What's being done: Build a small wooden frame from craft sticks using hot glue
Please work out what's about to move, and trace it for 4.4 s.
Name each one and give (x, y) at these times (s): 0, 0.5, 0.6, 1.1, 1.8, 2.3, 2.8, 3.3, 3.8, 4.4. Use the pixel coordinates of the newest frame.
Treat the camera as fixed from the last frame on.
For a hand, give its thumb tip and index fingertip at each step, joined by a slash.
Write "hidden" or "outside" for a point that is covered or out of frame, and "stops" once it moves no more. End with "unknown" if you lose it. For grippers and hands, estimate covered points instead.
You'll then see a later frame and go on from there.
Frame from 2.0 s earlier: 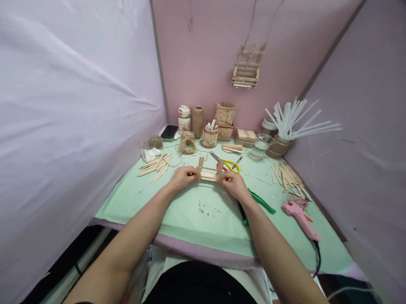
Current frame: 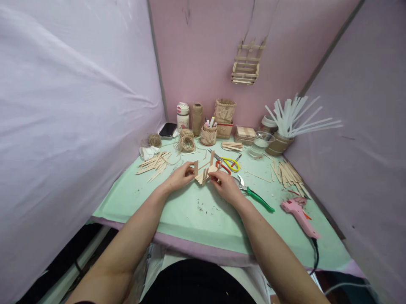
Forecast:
left hand: (198, 176)/(199, 166) (191, 181)/(192, 177) (197, 183)/(197, 174) (197, 176)/(198, 175) (197, 178)/(199, 178) (197, 179)/(200, 178) (197, 179)/(199, 177) stops
right hand: (212, 180)/(207, 176) (209, 175)/(207, 176) (207, 173)/(206, 175) (203, 173)/(203, 175) (204, 175)/(202, 177) (204, 173)/(204, 179) (203, 176)/(204, 177) (203, 176)/(203, 178) (227, 168)/(224, 167) (220, 172)/(219, 173)

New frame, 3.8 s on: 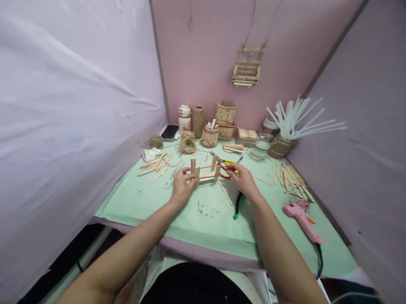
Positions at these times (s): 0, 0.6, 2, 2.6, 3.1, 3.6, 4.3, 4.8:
thin wooden craft stick: (224, 193) (224, 193) (205, 176) (205, 175) (205, 177) (210, 190) (210, 198) (211, 200)
left hand: (197, 178)/(198, 178) (196, 179)/(197, 179) (194, 177)/(195, 176) (193, 176)/(194, 175) (192, 177)/(194, 176) (197, 195)/(196, 191) (207, 198)/(205, 196) (207, 199)/(205, 197)
right hand: (228, 170)/(225, 169) (221, 174)/(220, 176) (217, 176)/(213, 174) (217, 176)/(213, 175) (219, 176)/(215, 176) (232, 189)/(222, 186) (258, 204)/(263, 187) (295, 223)/(309, 227)

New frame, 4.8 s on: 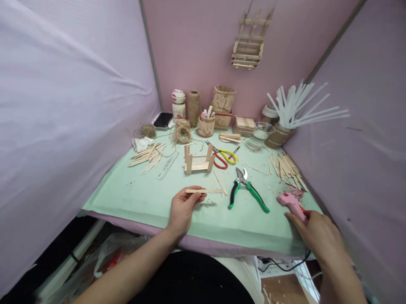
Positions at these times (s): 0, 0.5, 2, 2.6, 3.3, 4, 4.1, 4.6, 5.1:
pink hot glue gun: (294, 207) (304, 209) (253, 213) (255, 213) (256, 210) (229, 216) (229, 216) (229, 216) (232, 216)
thin wooden craft stick: (205, 191) (205, 191) (207, 195) (207, 195) (207, 195) (200, 200) stops
left hand: (201, 191)/(200, 188) (200, 191)/(199, 188) (205, 196)/(204, 192) (204, 196)/(205, 193) (204, 196)/(204, 193) (205, 200)/(209, 198) stops
right hand: (288, 211)/(300, 214) (295, 207)/(300, 219) (258, 221)/(246, 225) (260, 221)/(249, 229) (259, 220)/(248, 220) (236, 226)/(222, 223) (236, 226)/(222, 226) (236, 226)/(227, 236) (239, 227)/(232, 239)

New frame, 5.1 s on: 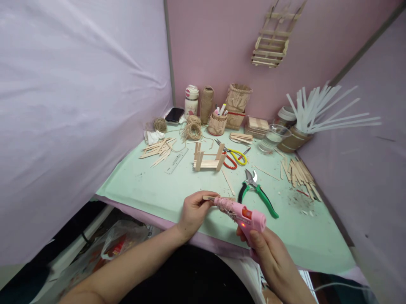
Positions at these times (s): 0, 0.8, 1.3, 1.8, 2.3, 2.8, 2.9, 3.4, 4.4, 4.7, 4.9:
pink hot glue gun: (242, 216) (283, 230) (306, 228) (306, 231) stops
thin wooden craft stick: (210, 198) (218, 197) (212, 184) (209, 181) (206, 167) (203, 167) (204, 167) (204, 167) (205, 166) (205, 166) (208, 166)
left hand: (213, 199)/(218, 196) (216, 199)/(216, 194) (209, 183)/(208, 181) (211, 179)/(210, 179) (200, 178)/(197, 173) (198, 170)/(197, 162) (199, 170)/(198, 162) (202, 169)/(201, 165) stops
right hand: (249, 228)/(240, 240) (281, 237)/(259, 221) (300, 228)/(312, 236) (217, 183)/(214, 184) (215, 167)/(214, 169) (212, 166)/(210, 168) (212, 167)/(210, 168) (213, 167)/(211, 168) (212, 166)/(210, 167) (211, 166)/(210, 167) (225, 164)/(223, 164)

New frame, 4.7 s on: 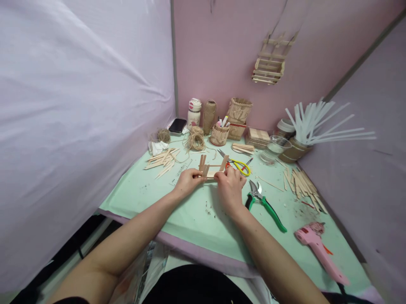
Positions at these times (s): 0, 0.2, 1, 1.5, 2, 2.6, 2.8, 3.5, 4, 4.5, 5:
left hand: (207, 179)/(206, 178) (206, 178)/(205, 178) (205, 177)/(205, 177) (205, 178)/(205, 177) (205, 177)/(205, 178) (204, 178)/(201, 175) (203, 179)/(193, 162) (212, 174)/(209, 163) (207, 182)/(204, 161) (205, 179)/(203, 174) (207, 178)/(205, 177)
right hand: (217, 178)/(216, 179) (231, 176)/(229, 176) (224, 178)/(220, 177) (224, 178)/(221, 177) (223, 178)/(221, 177) (223, 178)/(223, 177) (223, 179)/(227, 169) (225, 173)/(224, 164) (222, 182)/(223, 165) (224, 182)/(225, 175) (224, 179)/(223, 180)

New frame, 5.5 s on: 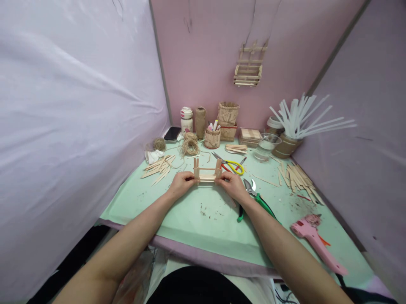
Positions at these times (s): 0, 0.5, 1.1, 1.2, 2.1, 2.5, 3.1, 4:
thin wooden craft stick: hidden hidden hidden hidden (224, 188) (225, 187) (233, 169) (239, 165)
left hand: (200, 180)/(199, 181) (200, 180)/(198, 182) (199, 179)/(198, 182) (200, 180)/(198, 180) (189, 169)/(190, 173) (189, 169)/(190, 174) (187, 167)/(189, 172) (183, 166)/(184, 167)
right hand: (216, 180)/(217, 182) (217, 180)/(216, 181) (217, 180)/(216, 181) (217, 180)/(216, 181) (232, 189)/(235, 193) (231, 192)/(231, 194) (227, 176)/(228, 172) (238, 167)/(237, 164)

